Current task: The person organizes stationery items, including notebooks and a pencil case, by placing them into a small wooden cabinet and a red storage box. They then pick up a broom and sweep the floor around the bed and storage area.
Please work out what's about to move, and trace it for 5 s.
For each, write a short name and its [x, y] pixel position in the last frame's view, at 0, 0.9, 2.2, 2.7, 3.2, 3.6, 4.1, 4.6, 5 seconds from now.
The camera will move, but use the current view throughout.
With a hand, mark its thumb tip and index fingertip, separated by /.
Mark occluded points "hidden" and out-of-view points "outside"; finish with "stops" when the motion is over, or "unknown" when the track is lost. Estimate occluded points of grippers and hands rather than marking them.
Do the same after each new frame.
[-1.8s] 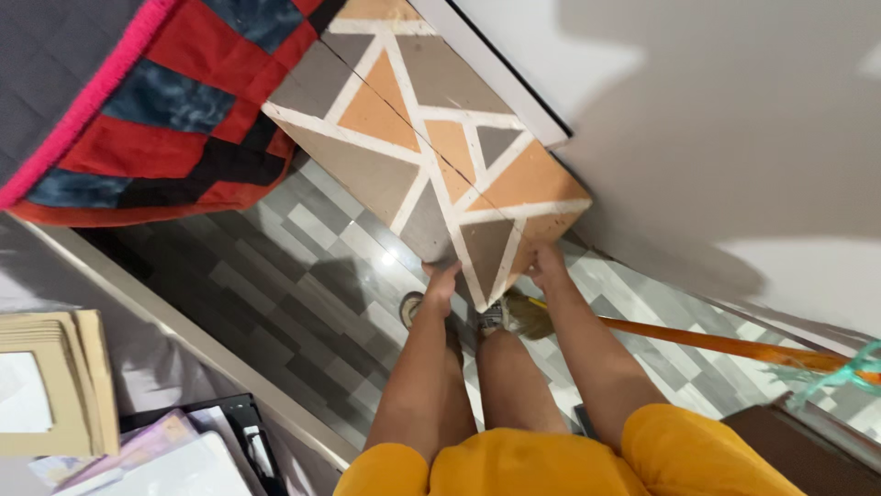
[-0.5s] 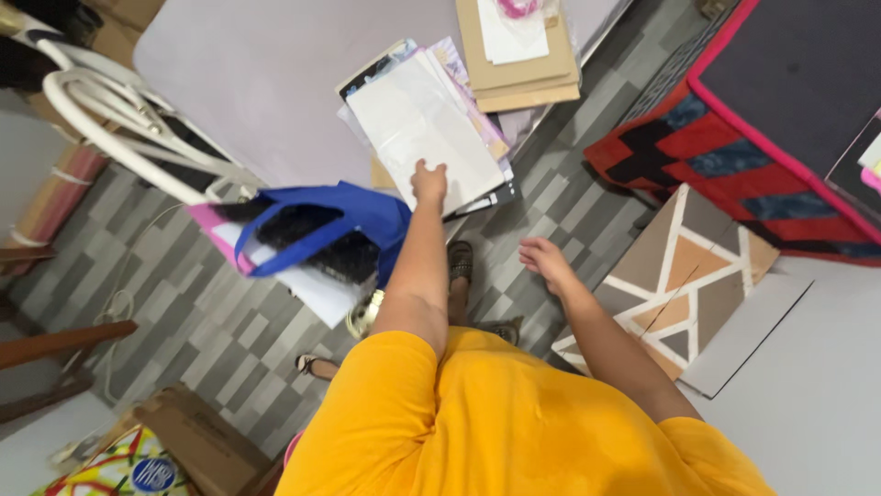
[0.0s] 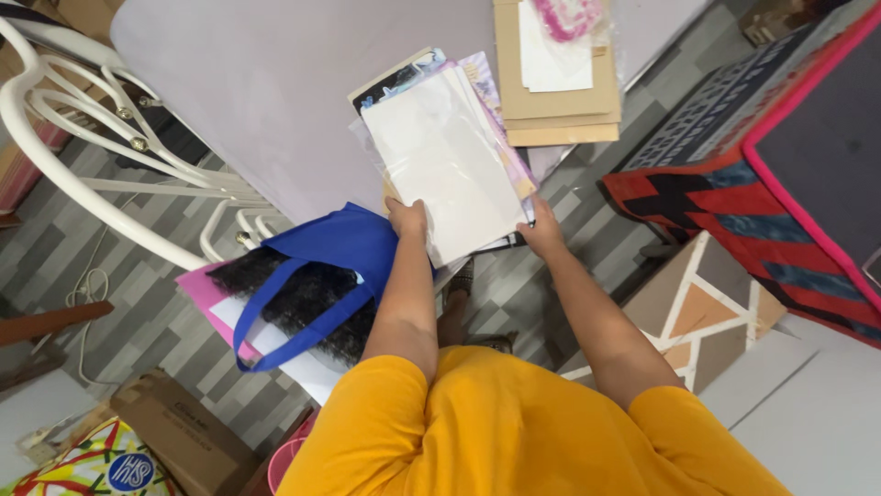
white papers in clear plastic sleeve: [443, 165] [441, 164] [447, 165] [474, 161] [598, 261] [662, 362] [707, 335] [723, 330] [729, 332]
left hand: [419, 202]/[387, 198] [410, 192]/[395, 186] [409, 192]/[405, 200] [432, 180]/[428, 184] [548, 252]/[538, 246] [622, 328]/[606, 314] [674, 305]/[659, 295] [677, 315]/[677, 288] [688, 322]/[701, 294]
right hand: [517, 224]/[533, 190] [519, 214]/[529, 211] [506, 195]/[514, 189] [530, 208]/[537, 199] [614, 328]/[614, 324] [658, 416]/[655, 409] [695, 387]/[692, 392] [663, 381]/[658, 375] [665, 376]/[664, 375]

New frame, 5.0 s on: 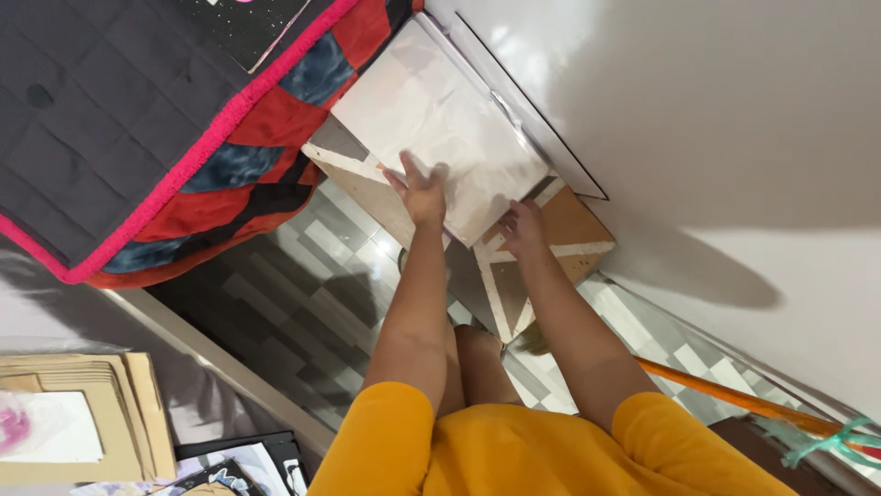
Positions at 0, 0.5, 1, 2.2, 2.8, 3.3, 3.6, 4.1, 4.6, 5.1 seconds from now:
white papers in clear plastic sleeve: [440, 131] [399, 124] stops
black floral scrapbook with crumpled brown paper: [207, 482] [207, 482] [207, 482] [235, 457] [215, 404] [214, 390] [214, 395] [139, 417] [162, 408] [129, 406]
stack of purple patterned and brown papers with black folder: [255, 464] [255, 464] [255, 464] [255, 464] [255, 464] [255, 464] [255, 464] [255, 464] [255, 464] outside
left hand: [434, 172]/[392, 155] [421, 246]/[389, 225] outside outside outside outside outside outside outside outside
right hand: [511, 202]/[512, 196] [511, 251]/[510, 243] [374, 416]/[373, 408] outside [216, 468]/[196, 457] [215, 460]/[195, 445] [214, 473]/[196, 454] [159, 473]/[178, 436] [185, 419]/[175, 405] [167, 454]/[166, 431]

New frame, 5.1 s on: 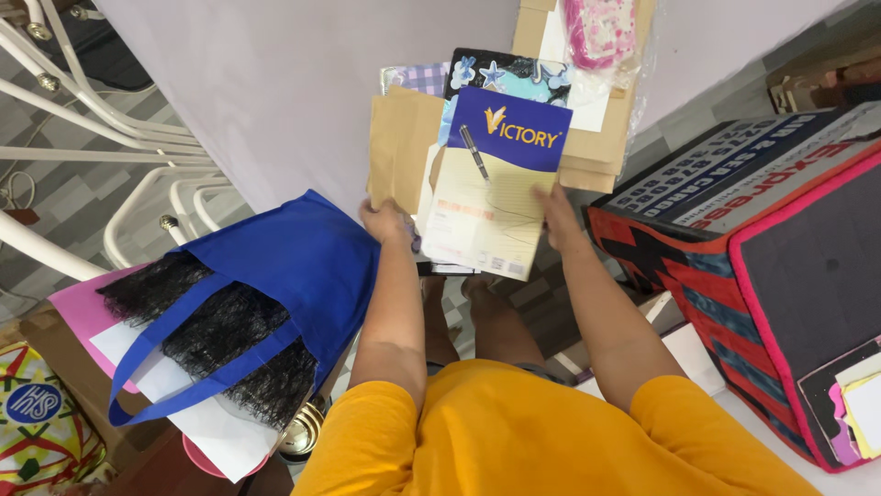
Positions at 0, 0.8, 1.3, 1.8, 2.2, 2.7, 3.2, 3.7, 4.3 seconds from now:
Victory yellow ruled pad: [496, 183] [490, 206] [463, 191] [435, 185] [427, 140] [424, 176] [419, 184] [421, 193] [581, 316]
black floral scrapbook with crumpled brown paper: [507, 77] [472, 100] [435, 93] [387, 82] [413, 65] [413, 151] [418, 161] [418, 179] [647, 231]
stack of purple patterned and brown papers with black folder: [409, 152] [376, 134] [370, 165] [383, 53] [373, 37] [409, 163] [425, 172] [417, 199] [762, 323]
left hand: [391, 199]/[368, 198] [395, 170]/[367, 165] [420, 206]/[397, 204] [395, 214]/[381, 214] [377, 170]/[344, 148] [391, 189]/[328, 170] [385, 199]/[327, 174] [388, 196]/[322, 170] [551, 313]/[536, 264]
right hand: [535, 193]/[540, 182] [536, 213]/[533, 189] [499, 198]/[503, 186] [470, 192]/[481, 167] [480, 161]/[500, 122] [465, 181]/[493, 144] [469, 195]/[499, 152] [472, 182]/[474, 166] [570, 333]/[582, 320]

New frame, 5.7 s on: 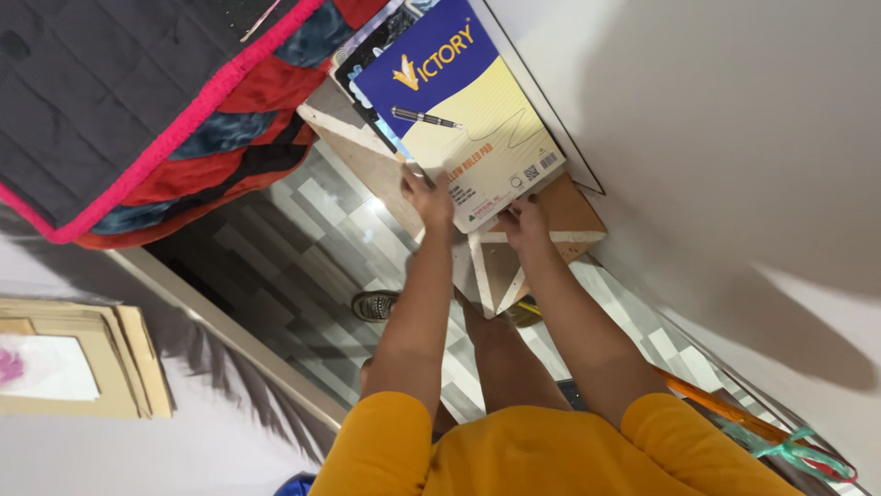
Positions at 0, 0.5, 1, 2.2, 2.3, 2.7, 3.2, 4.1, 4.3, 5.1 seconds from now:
Victory yellow ruled pad: [458, 113] [456, 110] [442, 94] [443, 79] stops
black floral scrapbook with crumpled brown paper: [365, 66] [360, 67] [379, 124] [392, 136] stops
stack of purple patterned and brown papers with black folder: [392, 21] [368, 115] [365, 114] [384, 140] stops
stack of brown envelopes: [76, 358] [76, 358] [76, 358] [76, 358] [76, 358] [27, 369] [69, 380] [86, 446] [86, 446] [109, 422]
pink floral pencil case: [8, 366] [8, 366] [8, 366] [8, 366] [8, 366] [8, 366] outside [83, 373] [59, 413] [149, 483]
small white paper sheets: [52, 368] [52, 368] [52, 368] [52, 368] [52, 368] [52, 368] outside outside stops
left hand: [444, 171]/[405, 164] [436, 161]/[409, 151] [446, 161]/[400, 146] [178, 446]/[176, 434] [161, 456]/[162, 443] [112, 437]/[122, 426] [148, 438]/[147, 429] [107, 481]/[97, 487] [62, 495]/[91, 464] [140, 470]/[117, 482]
right hand: [512, 200]/[520, 181] [513, 196]/[510, 185] [510, 179]/[514, 157] [191, 352]/[193, 335] [152, 362]/[157, 340] [86, 334]/[84, 299] [149, 365]/[136, 349] [94, 375]/[89, 364] [78, 426]/[62, 426] [138, 379]/[117, 360]

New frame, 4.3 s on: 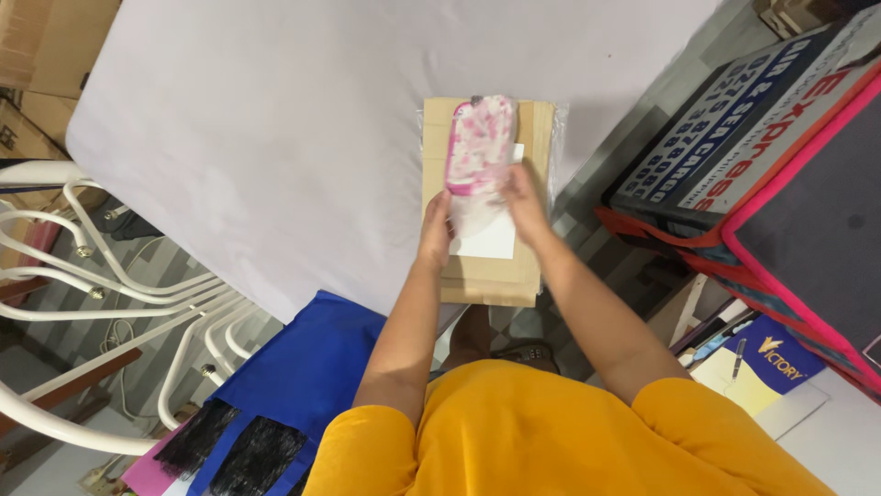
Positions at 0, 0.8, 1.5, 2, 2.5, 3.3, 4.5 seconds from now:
stack of brown envelopes: [486, 203] [486, 197] [484, 196] [487, 197] [492, 210] [651, 400] [780, 431]
pink floral pencil case: [480, 146] [380, 205] stops
small white paper sheets: [483, 231] [483, 231] [508, 188] [508, 196] [516, 224] outside outside
left hand: [449, 195]/[449, 190] [450, 233]/[421, 206] [453, 219]/[420, 203] [453, 227]/[426, 202] [449, 225]/[437, 218] [583, 368]/[576, 350] [706, 381]/[708, 349]
right hand: [501, 189]/[500, 175] [531, 219]/[548, 201] [508, 221]/[531, 201] [525, 226]/[542, 200] [539, 225]/[545, 219] [650, 408]/[659, 403] [675, 441]/[676, 437]

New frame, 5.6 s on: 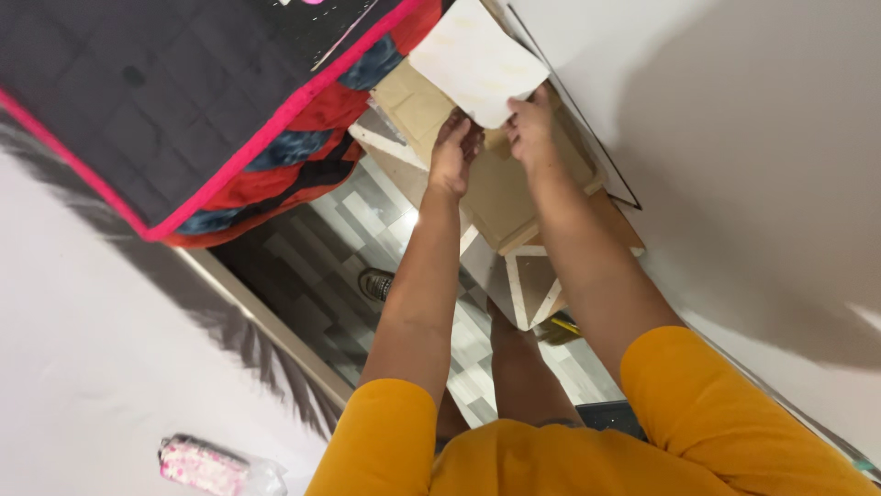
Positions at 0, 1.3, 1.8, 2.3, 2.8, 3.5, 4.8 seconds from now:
pink floral pencil case: [204, 466] [204, 466] [204, 466] [204, 466] [204, 466] [204, 466] [170, 458]
small white paper sheets: [476, 63] [123, 74] outside hidden hidden hidden hidden
left hand: [466, 122]/[468, 108] [133, 128]/[119, 97] [182, 49]/[175, 17] outside outside [251, 400]/[253, 385] [223, 462]/[199, 467]
right hand: [510, 102]/[523, 81] [324, 31]/[336, 35] [337, 3]/outside [331, 11]/outside [359, 60]/[371, 41] [311, 333]/[307, 328] [191, 442]/[207, 422]

